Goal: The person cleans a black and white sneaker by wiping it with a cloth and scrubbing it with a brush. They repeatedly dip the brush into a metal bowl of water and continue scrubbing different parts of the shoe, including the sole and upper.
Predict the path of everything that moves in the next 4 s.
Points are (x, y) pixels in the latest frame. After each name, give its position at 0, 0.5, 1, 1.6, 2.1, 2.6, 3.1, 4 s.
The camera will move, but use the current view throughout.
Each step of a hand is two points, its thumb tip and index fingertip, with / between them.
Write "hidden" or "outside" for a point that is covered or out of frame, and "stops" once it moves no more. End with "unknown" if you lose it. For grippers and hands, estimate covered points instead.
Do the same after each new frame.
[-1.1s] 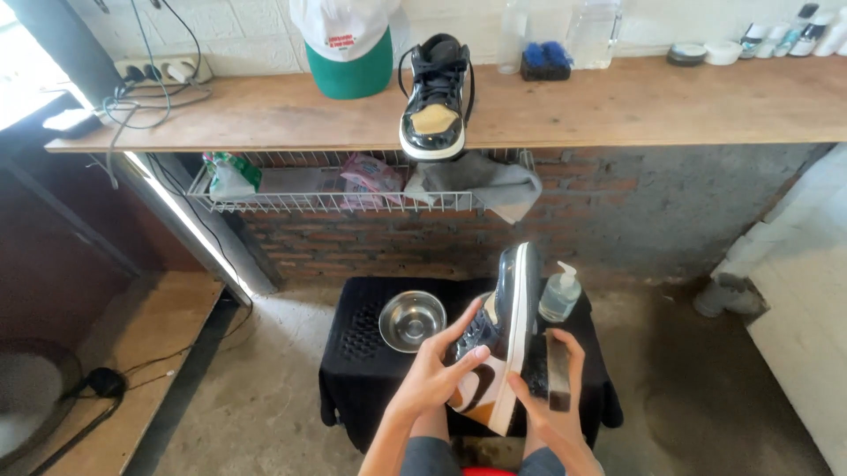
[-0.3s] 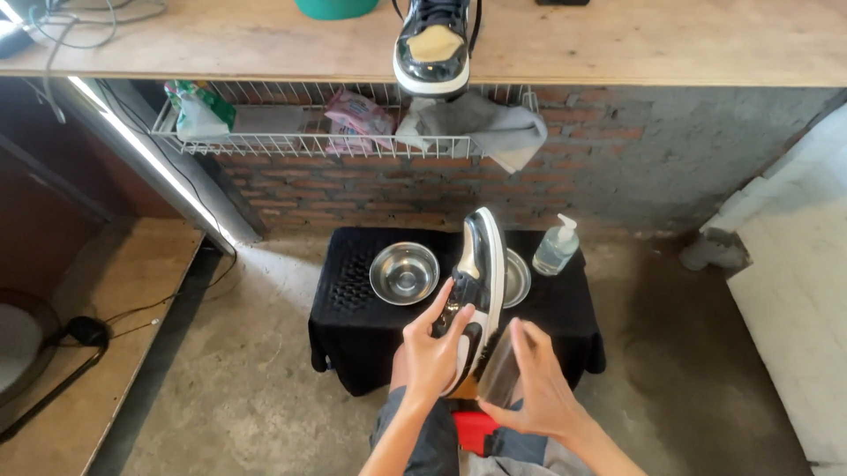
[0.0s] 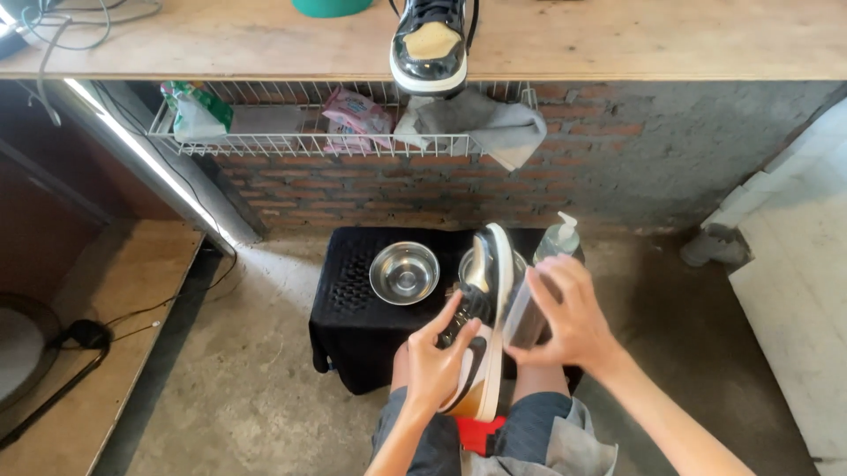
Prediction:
black, white and gold sneaker: (479, 321) (483, 320) (474, 311) (468, 288) (463, 284) (460, 281) (469, 296) (432, 329)
wooden shoe brush: (524, 315) (509, 368) (517, 316) (494, 376) (497, 347) (497, 354) (499, 358) (574, 297)
left hand: (476, 321)/(459, 291) (478, 326)/(464, 299) (470, 311)/(453, 281) (467, 289)/(449, 261) (463, 286)/(439, 256) (469, 294)/(430, 252) (475, 311)/(447, 271) (440, 335)/(418, 295)
right hand: (502, 356)/(516, 289) (509, 402)/(482, 339) (509, 356)/(493, 296) (488, 406)/(469, 335) (483, 385)/(474, 317) (481, 395)/(471, 312) (490, 390)/(478, 321) (554, 304)/(578, 271)

